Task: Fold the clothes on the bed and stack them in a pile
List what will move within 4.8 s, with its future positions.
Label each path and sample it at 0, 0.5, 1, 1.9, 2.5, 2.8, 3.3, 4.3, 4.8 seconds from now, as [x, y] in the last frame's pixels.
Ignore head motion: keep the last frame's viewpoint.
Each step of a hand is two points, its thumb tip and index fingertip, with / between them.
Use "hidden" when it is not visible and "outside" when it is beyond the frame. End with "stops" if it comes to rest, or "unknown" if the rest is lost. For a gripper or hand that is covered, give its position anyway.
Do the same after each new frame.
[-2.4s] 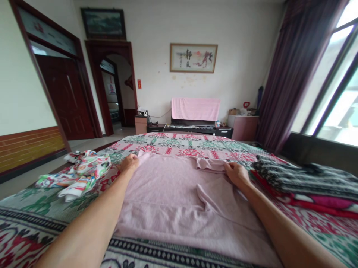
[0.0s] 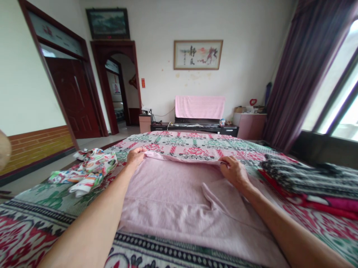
left hand: [145, 155]/[146, 151] [141, 148]/[140, 147] [141, 155]/[141, 150] [134, 162]/[135, 157] [138, 164]/[141, 161] [148, 172]/[145, 171] stops
right hand: [223, 164]/[218, 161] [225, 165]/[225, 169] [220, 163]/[223, 175] [210, 177]/[206, 179] [220, 163]/[215, 162] [211, 171]/[206, 170] [206, 170]/[204, 171] [210, 162]/[210, 169] [195, 170]/[197, 177]

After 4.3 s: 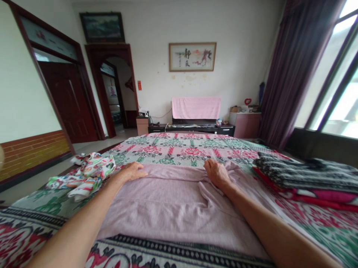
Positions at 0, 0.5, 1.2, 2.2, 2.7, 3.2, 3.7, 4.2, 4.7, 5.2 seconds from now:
left hand: [147, 174]/[144, 170] [148, 174]/[144, 172] [147, 173]/[143, 170] [147, 173]/[143, 168] [148, 173]/[143, 168] [147, 173]/[143, 168] [148, 173]/[144, 171] [153, 171]/[152, 165] [160, 174]/[162, 177] [223, 190]/[224, 191]
right hand: [207, 162]/[207, 169] [193, 170]/[194, 177] [209, 154]/[209, 157] [226, 165]/[226, 167] [230, 158]/[229, 154] [221, 171]/[219, 170] [215, 168]/[215, 172] [209, 174]/[209, 176] [206, 179]/[202, 181] [234, 163]/[234, 168]

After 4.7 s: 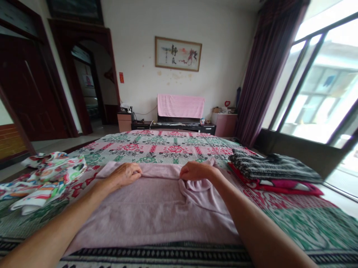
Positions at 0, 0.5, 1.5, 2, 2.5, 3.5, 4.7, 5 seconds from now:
left hand: [139, 174]/[141, 177] [199, 185]/[200, 186] [198, 180]/[206, 184] [193, 181]/[200, 181] [189, 172]/[189, 175] [188, 175]/[188, 178] [184, 169]/[192, 165] [184, 184]/[189, 184]
right hand: [185, 176]/[181, 178] [211, 159]/[212, 164] [214, 164]/[213, 164] [214, 162]/[214, 163] [222, 184]/[222, 187] [218, 180]/[217, 183] [214, 165]/[210, 168] [222, 178]/[213, 181]

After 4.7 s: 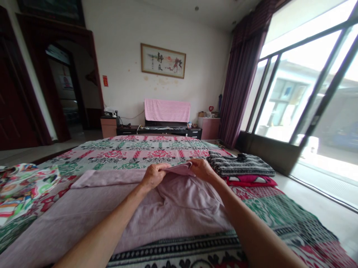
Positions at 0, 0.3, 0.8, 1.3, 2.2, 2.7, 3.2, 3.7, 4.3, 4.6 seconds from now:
left hand: [165, 172]/[172, 168] [163, 186]/[169, 186] [156, 176]/[161, 174] [181, 199]/[184, 192] [182, 193]/[182, 196] [167, 182]/[160, 179] [169, 182]/[158, 174] [167, 179]/[158, 176] [137, 185]/[138, 178] [137, 185]/[142, 175]
right hand: [191, 166]/[188, 170] [198, 178]/[191, 181] [200, 171]/[198, 169] [200, 171]/[194, 167] [201, 170]/[197, 163] [195, 172]/[192, 171] [175, 175]/[172, 169] [172, 176]/[177, 168] [167, 180]/[161, 175] [167, 178]/[161, 174]

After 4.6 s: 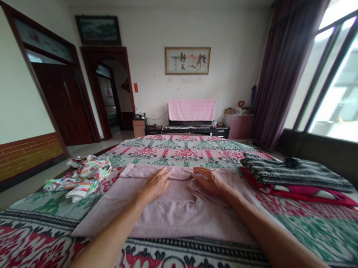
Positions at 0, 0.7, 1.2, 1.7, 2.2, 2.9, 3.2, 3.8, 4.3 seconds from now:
right hand: [198, 178]/[191, 174] [194, 181]/[188, 178] [193, 178]/[189, 179] [193, 175]/[191, 177] [195, 176]/[193, 180] [188, 181]/[183, 181] [189, 186]/[187, 190] [196, 197]/[194, 201] [197, 194]/[195, 198]

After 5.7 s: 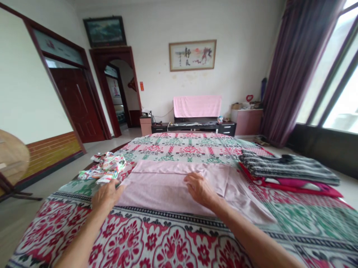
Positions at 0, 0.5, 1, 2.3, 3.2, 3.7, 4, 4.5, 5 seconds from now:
left hand: [123, 183]/[118, 183] [180, 178]/[181, 180] [192, 178]/[191, 180] [188, 168]/[189, 172] [191, 172]/[195, 171] [188, 178]/[189, 181] [194, 182]/[191, 185] [194, 184]/[193, 188] [193, 187]/[192, 188]
right hand: [191, 185]/[184, 182] [202, 182]/[201, 184] [207, 169]/[209, 174] [211, 171]/[213, 178] [229, 182]/[225, 183] [204, 181]/[201, 177] [202, 176]/[203, 182] [208, 176]/[203, 175] [200, 180]/[199, 177]

